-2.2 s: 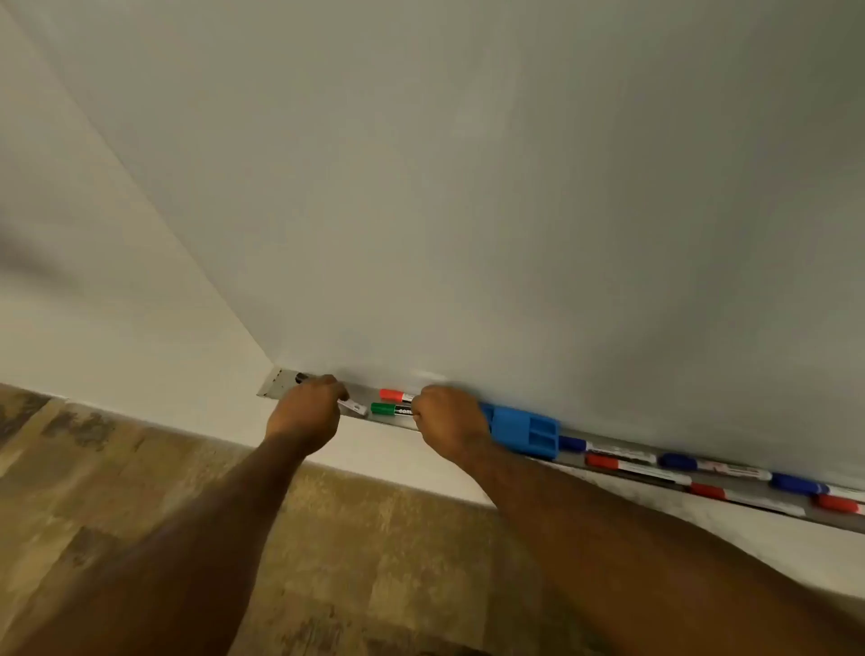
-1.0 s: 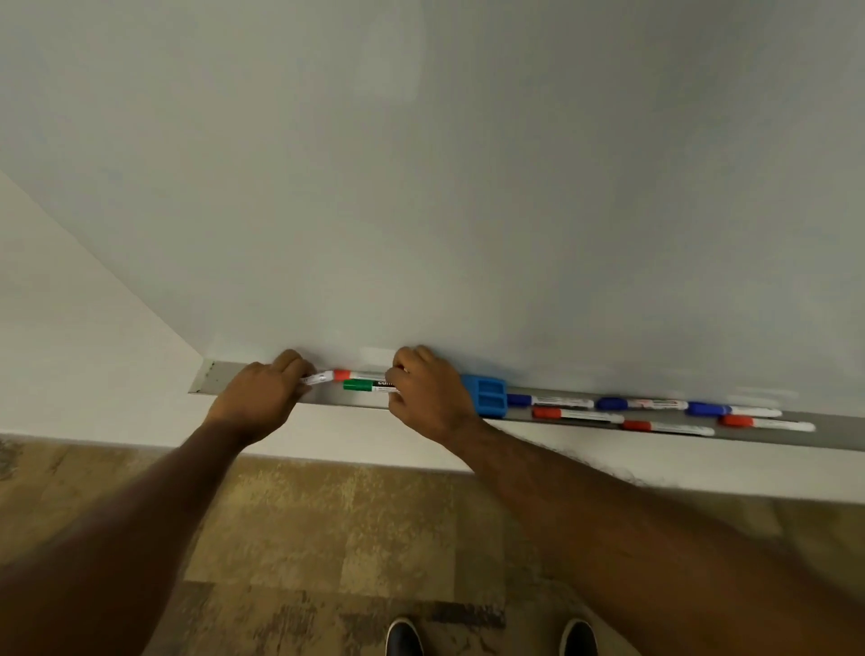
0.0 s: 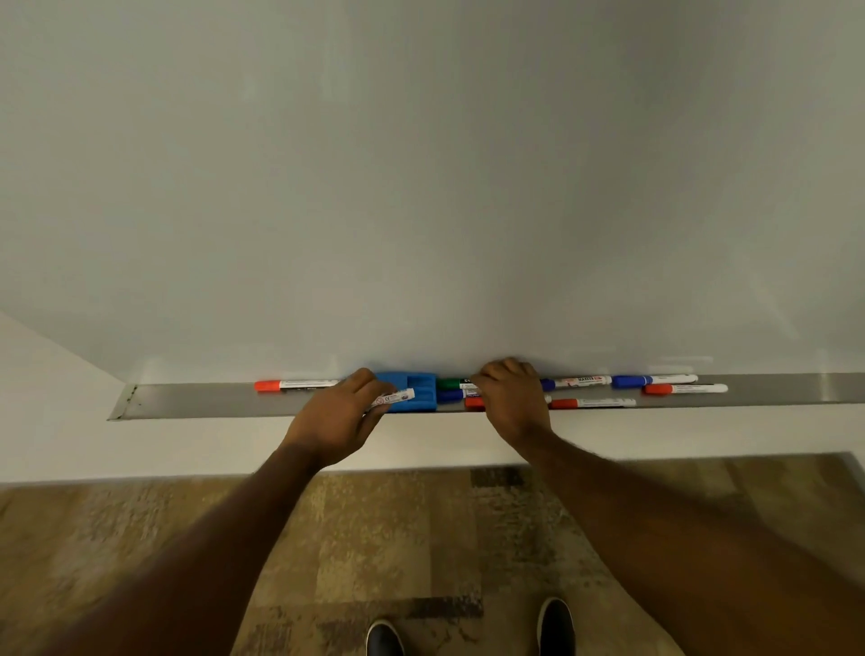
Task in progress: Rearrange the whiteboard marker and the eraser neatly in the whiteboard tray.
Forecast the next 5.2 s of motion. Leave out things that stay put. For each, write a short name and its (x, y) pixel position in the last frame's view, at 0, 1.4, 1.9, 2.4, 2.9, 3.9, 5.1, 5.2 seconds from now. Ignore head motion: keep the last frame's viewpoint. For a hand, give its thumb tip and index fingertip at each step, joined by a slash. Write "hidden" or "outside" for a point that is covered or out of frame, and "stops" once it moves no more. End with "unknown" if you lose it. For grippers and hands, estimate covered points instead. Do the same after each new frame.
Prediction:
black-capped marker: (381, 400) (427, 442) (426, 449) (429, 448) (428, 449) (513, 418) (581, 402) (586, 402)
orange-red-capped marker: (487, 402) (505, 405) (491, 401) (479, 407) (484, 406) hidden (499, 403) (499, 403)
left hand: (389, 405)/(394, 392) (426, 448)/(437, 423) (426, 454)/(437, 429) (428, 454)/(439, 428) (429, 455)/(440, 430) (510, 422)/(519, 400) (541, 395)/(539, 392) (542, 391)/(540, 384)
right hand: (486, 401)/(479, 386) (515, 396)/(514, 389) (493, 401)/(499, 389) (482, 397)/(477, 378) (460, 437)/(468, 390) (550, 410)/(546, 405) (616, 398)/(616, 402) (628, 396)/(628, 397)

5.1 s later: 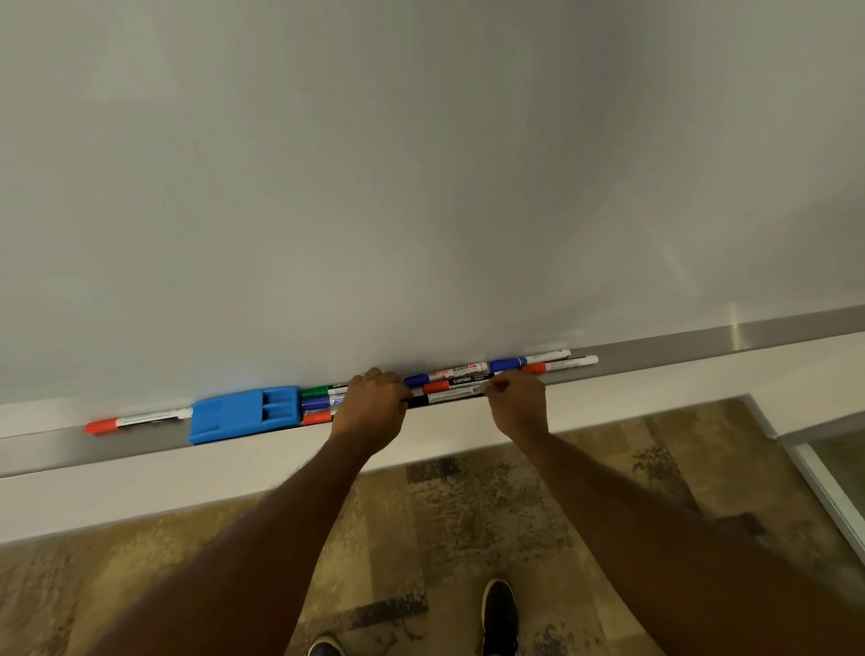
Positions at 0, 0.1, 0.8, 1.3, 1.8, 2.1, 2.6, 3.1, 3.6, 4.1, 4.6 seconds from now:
red-capped marker: (461, 381) (461, 381) (467, 380) (447, 384) (447, 383) (449, 383) (446, 383) (444, 385) (434, 385) (451, 380) (451, 380)
left hand: (409, 393)/(412, 389) (409, 389)/(411, 382) (431, 386)/(429, 379) (410, 390)/(405, 396) (406, 380)/(404, 373) (413, 381)/(407, 373) (406, 385)/(409, 379) (416, 389)/(411, 377) (427, 422)/(412, 380) (424, 410)/(424, 389) (481, 396)/(478, 389)
right hand: (488, 385)/(489, 388) (498, 381)/(499, 382) (502, 383)/(504, 372) (482, 387)/(483, 373) (487, 379)/(488, 374) (486, 375)/(491, 357) (472, 388)/(471, 371) (459, 395)/(464, 372) (427, 425)/(438, 376) (453, 407)/(459, 381) (566, 374)/(571, 368)

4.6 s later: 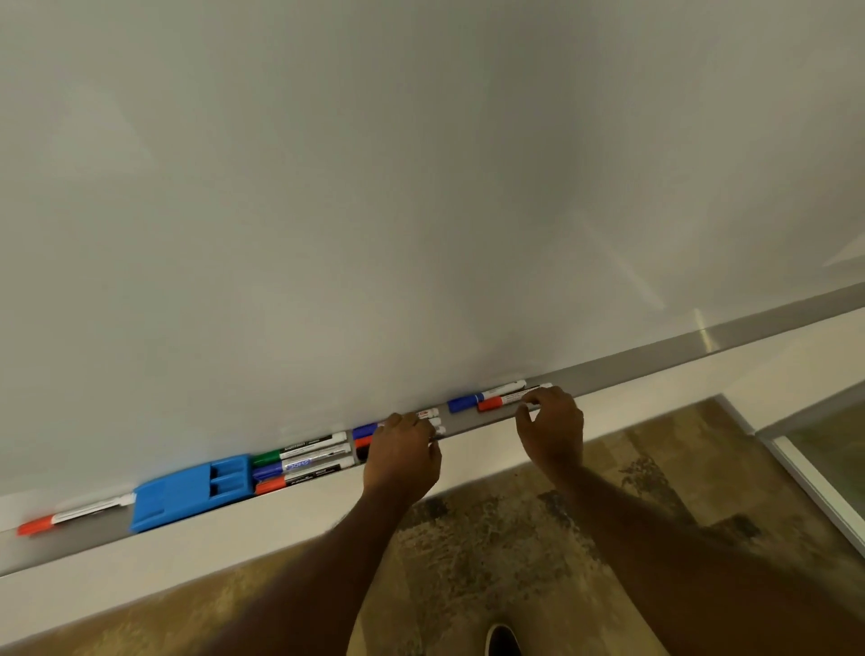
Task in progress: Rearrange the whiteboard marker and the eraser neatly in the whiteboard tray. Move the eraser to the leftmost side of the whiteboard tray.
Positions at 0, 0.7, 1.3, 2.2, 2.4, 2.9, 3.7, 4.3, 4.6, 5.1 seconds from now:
slim red-capped marker: (515, 396) (514, 397) (494, 403) (492, 403) (490, 403) (481, 404) stops
left hand: (436, 441)/(434, 433) (508, 422)/(491, 406) (485, 426)/(474, 410) (487, 421)/(468, 403) (487, 418)/(466, 400) (476, 417)/(459, 399) (439, 421)/(433, 404) (304, 472)/(302, 455) (199, 510)/(195, 486) (155, 526)/(127, 505)
right hand: (521, 406)/(525, 400) (522, 406)/(538, 387) (509, 409)/(520, 389) (511, 397)/(521, 386) (510, 398)/(520, 382) (503, 397)/(513, 380) (501, 399)/(505, 377) (374, 454)/(370, 443) (290, 484)/(288, 465) (228, 517)/(237, 470)

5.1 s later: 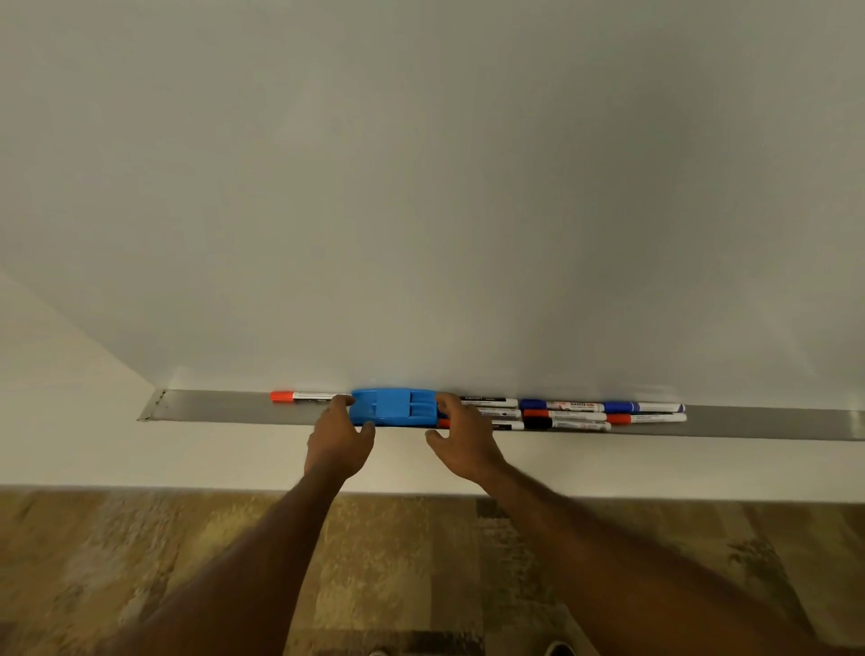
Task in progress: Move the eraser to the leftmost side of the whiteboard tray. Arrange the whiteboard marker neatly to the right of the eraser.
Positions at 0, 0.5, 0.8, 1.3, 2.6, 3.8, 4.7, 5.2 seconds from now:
blue whiteboard eraser: (395, 407) (396, 405) (403, 404) (417, 408) (273, 409) (225, 403) stops
orange-red-capped marker: (311, 396) (311, 396) (311, 396) (311, 396) (311, 396) (311, 396) (313, 396) (344, 401)
left hand: (371, 423)/(351, 400) (368, 413)/(351, 396) (361, 412)/(351, 398) (372, 414)/(366, 402) (227, 406)/(223, 406) (185, 401)/(170, 397) (286, 399)/(289, 391) (315, 406)/(316, 399)
right hand: (423, 435)/(433, 400) (429, 429)/(439, 398) (446, 427)/(450, 399) (464, 429)/(469, 403) (301, 424)/(310, 397) (233, 429)/(252, 399) (348, 415)/(338, 411) (372, 402)/(364, 395)

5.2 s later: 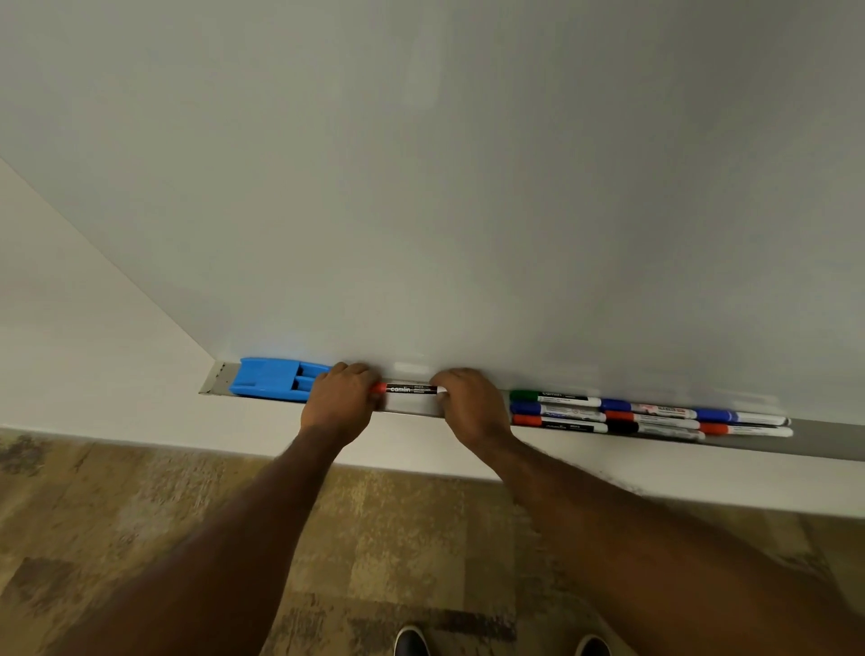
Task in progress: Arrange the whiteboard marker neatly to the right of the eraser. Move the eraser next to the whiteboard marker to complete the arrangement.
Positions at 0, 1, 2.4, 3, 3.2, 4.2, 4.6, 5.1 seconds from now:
blue whiteboard eraser: (281, 380) (281, 380) (281, 380) (281, 380) (281, 380) (293, 379) (291, 381) (360, 382)
orange-red-capped marker: (409, 388) (672, 424) (746, 439) stops
left hand: (382, 392)/(381, 385) (657, 431)/(654, 420) (727, 435)/(717, 426) (581, 413)/(576, 402) (507, 406)/(504, 391) (286, 374)/(240, 356) (286, 382)/(247, 361) (355, 400)/(307, 363)
right hand: (442, 393)/(433, 383) (725, 427)/(728, 419) (806, 458)/(810, 440) (654, 433)/(651, 418) (563, 421)/(562, 406) (319, 408)/(333, 374) (288, 411)/(312, 377) (383, 405)/(392, 375)

